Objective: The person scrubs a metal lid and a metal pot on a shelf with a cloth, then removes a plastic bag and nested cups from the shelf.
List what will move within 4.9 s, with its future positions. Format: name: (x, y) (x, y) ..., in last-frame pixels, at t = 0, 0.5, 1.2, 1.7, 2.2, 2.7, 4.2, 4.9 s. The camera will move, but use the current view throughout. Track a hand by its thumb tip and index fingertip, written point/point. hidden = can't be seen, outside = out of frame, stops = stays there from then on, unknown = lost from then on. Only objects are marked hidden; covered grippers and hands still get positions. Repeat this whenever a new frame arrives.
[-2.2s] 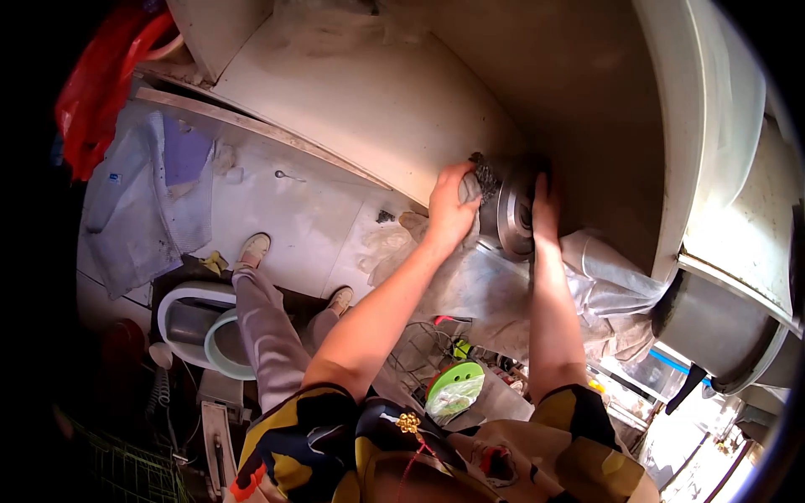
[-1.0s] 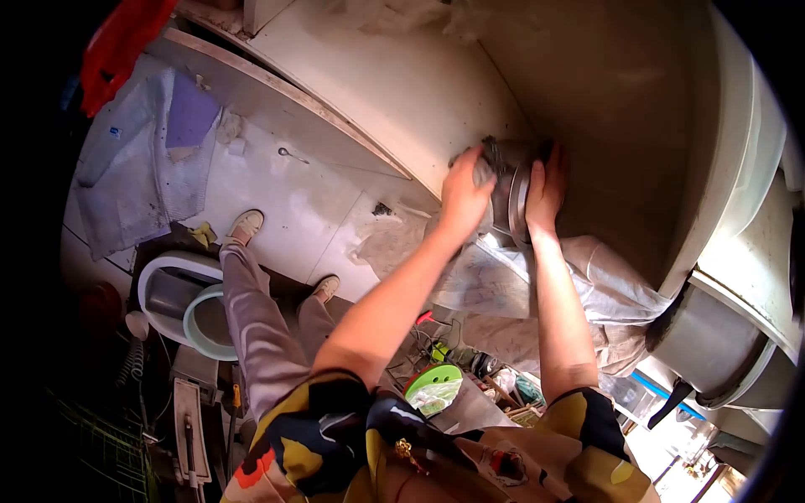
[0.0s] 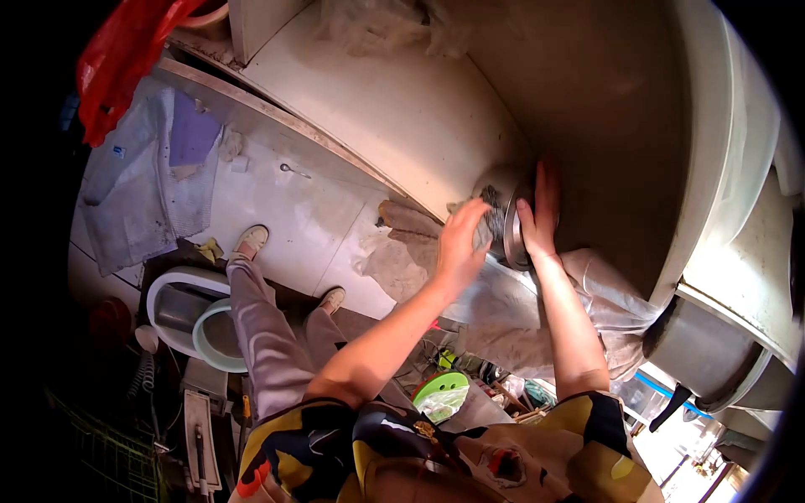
grey cloth with steel wool scourer: (487, 219) (485, 206) (483, 208) (491, 232) (490, 264) (494, 215) (493, 221) (458, 164)
left hand: (487, 236)/(486, 205) (516, 177)/(513, 156) (514, 173)/(511, 153) (488, 254)/(494, 225) (489, 290)/(501, 263) (520, 186)/(516, 169) (517, 186)/(517, 168) (507, 176)/(511, 170)
right hand: (520, 195)/(542, 164) (525, 198)/(538, 170) (528, 196)/(542, 168) (526, 200)/(540, 169) (530, 221)/(543, 198) (533, 224)/(542, 204) (535, 222)/(548, 200) (534, 224)/(543, 204)

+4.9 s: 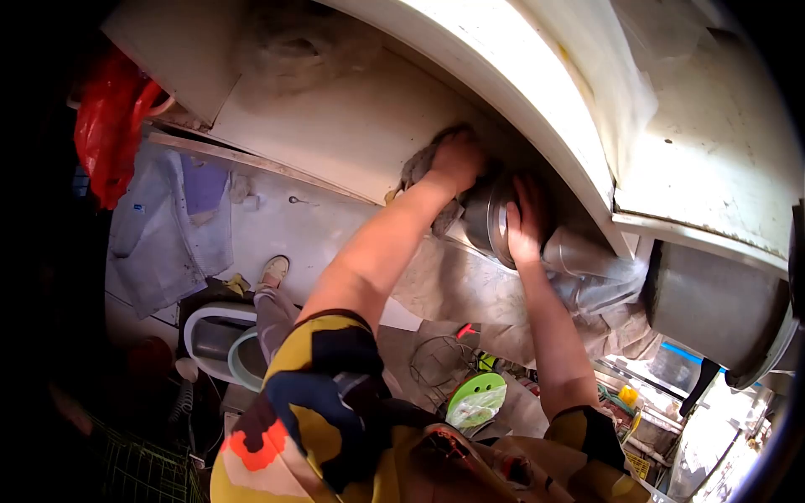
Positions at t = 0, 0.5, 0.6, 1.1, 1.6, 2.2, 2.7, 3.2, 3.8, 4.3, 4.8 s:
grey cloth with steel wool scourer: (425, 163) (369, 167) (337, 131) (338, 221) (191, 242) (221, 189) (207, 227) (260, 250) (246, 140) (232, 162) (188, 190)
clear plastic bag: (302, 53) (302, 53) (302, 53) (302, 53) (302, 53) (264, 85) (271, 118) (328, 140) (335, 105) (318, 115) (305, 116)
left hand: (476, 163)/(479, 156) (373, 176)/(384, 146) (373, 126)/(380, 100) (337, 230)/(349, 207) (204, 249)/(193, 221) (215, 200)/(229, 168) (210, 239)/(206, 202) (264, 266)/(269, 238) (233, 157)/(247, 118) (227, 169)/(234, 148) (228, 178)/(241, 163)
right hand: (510, 204)/(517, 182) (511, 204)/(519, 181) (512, 204)/(519, 180) (510, 203)/(521, 174) (320, 50)/(355, 32) (246, 175)/(219, 151) (311, 109)/(310, 75) (429, 128)/(438, 112) (358, 21)/(379, 3) (394, 19)/(410, 10) (385, 24)/(397, 13)

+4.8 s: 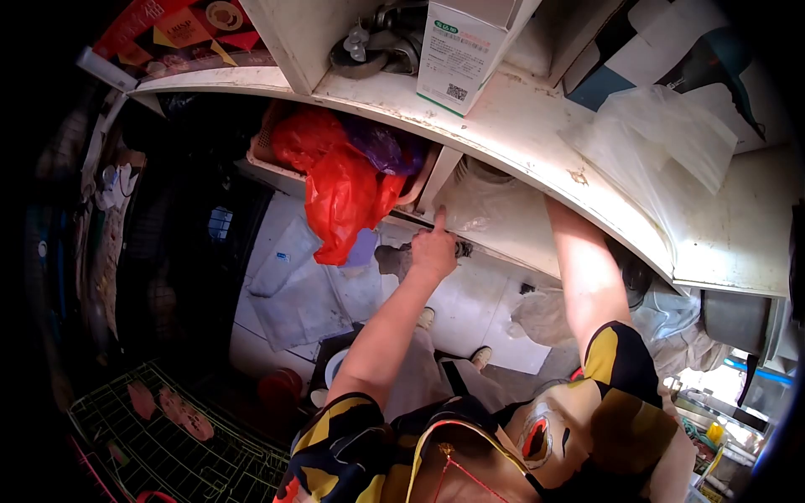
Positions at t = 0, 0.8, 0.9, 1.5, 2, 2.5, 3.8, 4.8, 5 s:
grey cloth with steel wool scourer: (405, 258) (409, 289) (399, 291) (446, 237) (460, 270) (450, 314) (437, 320) (433, 353) (430, 368)
clear plastic bag: (481, 204) (488, 220) (484, 224) (510, 211) (519, 211) (512, 224) (479, 238) (482, 255) (482, 255)
left hand: (443, 252)/(449, 242) (432, 290)/(437, 279) (428, 287)/(433, 277) (455, 236)/(450, 223) (496, 257)/(484, 233) (488, 297)/(483, 284) (470, 327)/(472, 316) (439, 351)/(418, 331) (434, 362)/(413, 343)
right hand: (542, 145)/(544, 131) (524, 243)/(512, 229) (527, 214)/(517, 202) (525, 128)/(520, 127) (519, 151)/(512, 154) (508, 156)/(500, 160) (519, 193)/(512, 198) (533, 234)/(521, 227) (534, 219)/(523, 212)

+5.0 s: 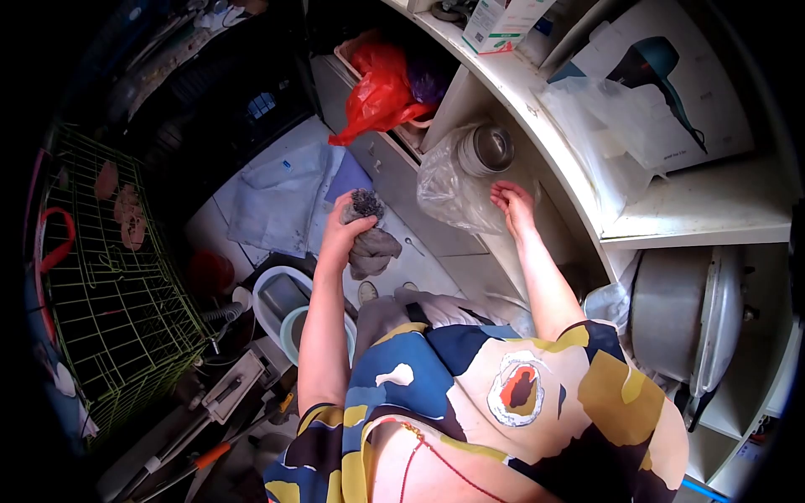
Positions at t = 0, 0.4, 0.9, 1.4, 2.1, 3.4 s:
grey cloth with steel wool scourer: (367, 233) (361, 227) (340, 228) (319, 225) (330, 227) (481, 164)
stack of nested white steel-lined cups: (485, 151) (485, 151) (485, 151) (485, 151) (488, 152) (479, 255)
left hand: (375, 223)/(367, 205) (349, 213)/(348, 199) (329, 212)/(333, 199) (310, 208)/(313, 197) (329, 216)/(330, 205) (489, 164)/(478, 147)
right hand: (503, 189)/(498, 182) (483, 199)/(477, 196) (496, 180)/(492, 179) (491, 184)/(486, 186) (489, 163)/(486, 165) (497, 265)/(478, 251)

